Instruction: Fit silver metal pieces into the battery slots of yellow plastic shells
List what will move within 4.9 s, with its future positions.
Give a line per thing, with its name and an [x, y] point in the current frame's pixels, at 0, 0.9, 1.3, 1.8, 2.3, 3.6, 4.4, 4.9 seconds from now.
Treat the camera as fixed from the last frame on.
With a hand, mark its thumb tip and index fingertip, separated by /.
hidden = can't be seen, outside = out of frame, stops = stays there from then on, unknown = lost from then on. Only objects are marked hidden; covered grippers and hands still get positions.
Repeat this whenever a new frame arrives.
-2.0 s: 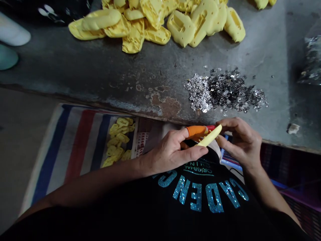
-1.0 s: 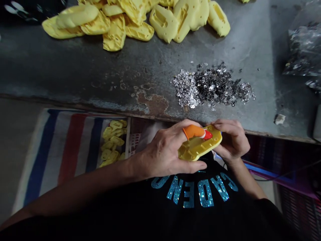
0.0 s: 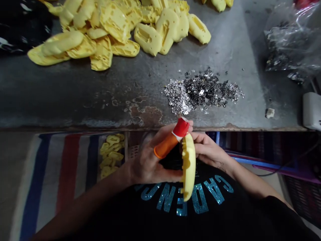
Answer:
yellow plastic shell: [188, 166] [179, 129] [182, 137] [183, 139] [185, 138] [175, 126] [177, 131] [180, 133]
small silver metal piece: hidden [206, 112] [190, 129] [191, 132] [190, 131] hidden hidden hidden
right hand: [181, 151]/[180, 150] [206, 114]/[206, 113] [193, 132]/[189, 132] [198, 135]/[188, 138] [198, 132]/[195, 125] [206, 111]/[207, 113] [212, 123]/[210, 126] [216, 129]/[213, 134]

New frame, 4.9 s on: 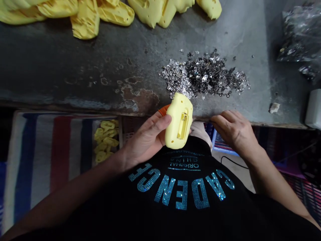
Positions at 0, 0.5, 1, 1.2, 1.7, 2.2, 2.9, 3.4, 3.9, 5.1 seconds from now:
yellow plastic shell: [179, 121] [185, 134] [186, 132] [188, 131] [184, 129] [183, 128] [179, 119] hidden hidden hidden
yellow plastic shell: outside outside outside outside outside outside outside outside outside [168, 142]
small silver metal piece: [210, 120] [192, 122] [194, 123] [193, 124] [190, 120] hidden hidden hidden hidden hidden
left hand: [174, 113]/[182, 108] [178, 119]/[195, 118] [180, 121]/[191, 118] [182, 124]/[191, 115] [173, 113]/[195, 117] [184, 139]/[187, 111] [170, 148]/[168, 128] unknown
right hand: [216, 121]/[213, 126] [193, 121]/[197, 123] [195, 123]/[200, 125] [194, 124]/[198, 125] [200, 121]/[196, 119] [186, 126]/[185, 103] [183, 128]/[193, 99] [205, 115]/[204, 109] [202, 117]/[197, 114] [232, 102]/[230, 102]

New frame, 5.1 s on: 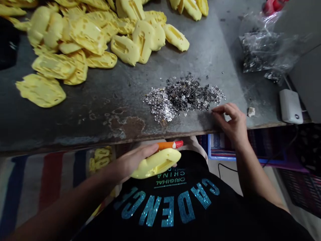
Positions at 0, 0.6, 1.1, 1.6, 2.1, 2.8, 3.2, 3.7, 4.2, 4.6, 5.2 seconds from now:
yellow plastic shell: [156, 164] [154, 149] [162, 145] [163, 148] [167, 153] [166, 159] [170, 157] [170, 157] [167, 158] [170, 149] [181, 157]
small silver metal piece: hidden hidden [216, 118] [211, 117] [194, 129] [176, 137] [176, 134] [175, 137] hidden hidden hidden
left hand: [158, 143]/[170, 151] [155, 129]/[174, 136] [161, 125]/[176, 129] [156, 128]/[179, 127] [163, 130]/[184, 133] [163, 130]/[188, 134] [164, 128]/[188, 128] [165, 128]/[190, 130] [166, 135]/[180, 129] [169, 156]/[179, 132] unknown
right hand: [212, 114]/[211, 114] [214, 111]/[211, 112] [219, 118]/[220, 118] [212, 117]/[214, 117] [197, 132]/[193, 133] [182, 138]/[176, 141] [185, 137]/[173, 139] [184, 139]/[169, 139] [179, 143]/[176, 134] [179, 142]/[180, 134] [175, 143]/[178, 138]

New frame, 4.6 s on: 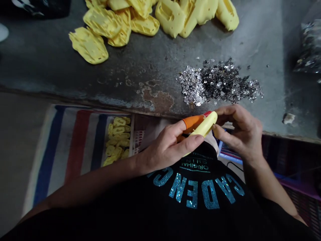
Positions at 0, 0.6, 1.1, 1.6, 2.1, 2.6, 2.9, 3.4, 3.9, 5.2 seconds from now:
yellow plastic shell: [202, 131] [208, 143] [174, 99] [182, 107] [191, 118] [196, 127] [196, 129] [197, 129] [199, 130] [203, 127]
small silver metal piece: hidden hidden [217, 101] [215, 121] [215, 127] [218, 121] [209, 121] [206, 122] [207, 120] hidden
right hand: [208, 127]/[212, 120] [204, 127]/[205, 123] [219, 104]/[215, 104] [220, 122]/[216, 122] [219, 125]/[217, 126] [218, 122]/[220, 126] [210, 121]/[214, 125] [206, 122]/[210, 128] [206, 120]/[211, 125] [208, 127]/[211, 106]

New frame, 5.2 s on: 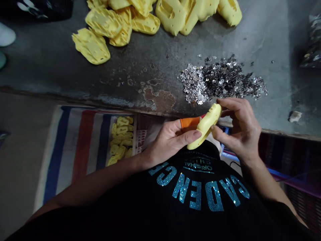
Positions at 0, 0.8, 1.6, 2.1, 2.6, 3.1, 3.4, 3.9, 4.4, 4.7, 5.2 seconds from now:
yellow plastic shell: [205, 126] [183, 109] [186, 112] [194, 124] [195, 125] [201, 123] [194, 120] hidden hidden hidden hidden
yellow plastic shell: [171, 16] [171, 16] [171, 16] [171, 16] [171, 16] [171, 16] [171, 16] [168, 12] [171, 10] [143, 70] [174, 139]
small silver metal piece: hidden hidden [209, 101] [205, 117] [206, 117] hidden hidden hidden hidden hidden hidden
left hand: [201, 132]/[208, 120] [175, 109]/[188, 96] [177, 104]/[195, 105] [185, 111]/[206, 117] [183, 111]/[207, 117] [202, 140]/[204, 114] [190, 133]/[195, 115] unknown
right hand: [210, 125]/[214, 104] [219, 103]/[217, 103] [211, 102]/[210, 103] [208, 120]/[202, 120] [213, 121]/[206, 122] [202, 123]/[206, 97] [198, 116]/[198, 89] [168, 34]/[173, 20] [157, 5]/[170, 1] [148, 63]/[161, 69] [259, 105]/[256, 100]

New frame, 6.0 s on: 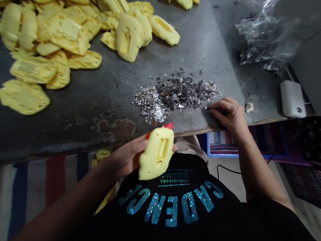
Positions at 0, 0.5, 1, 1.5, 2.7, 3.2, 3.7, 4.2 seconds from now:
yellow plastic shell: [156, 153] [162, 157] [166, 160] [167, 161] [161, 159] [169, 162] [94, 146] [127, 140]
small silver metal piece: [207, 108] [177, 133] [179, 137] [180, 136] hidden hidden hidden hidden
left hand: [156, 137]/[172, 137] [159, 130]/[187, 138] [166, 132]/[187, 133] [165, 133]/[189, 133] [158, 154]/[174, 131] [153, 172]/[169, 143] [84, 169]/[116, 117] [108, 129]/[154, 126]
right hand: [210, 110]/[209, 111] [181, 139]/[177, 140] [185, 143]/[176, 143] [189, 139]/[178, 141] [178, 143]/[175, 135] [181, 143]/[182, 133] [180, 120]/[176, 119] [195, 114]/[192, 115]

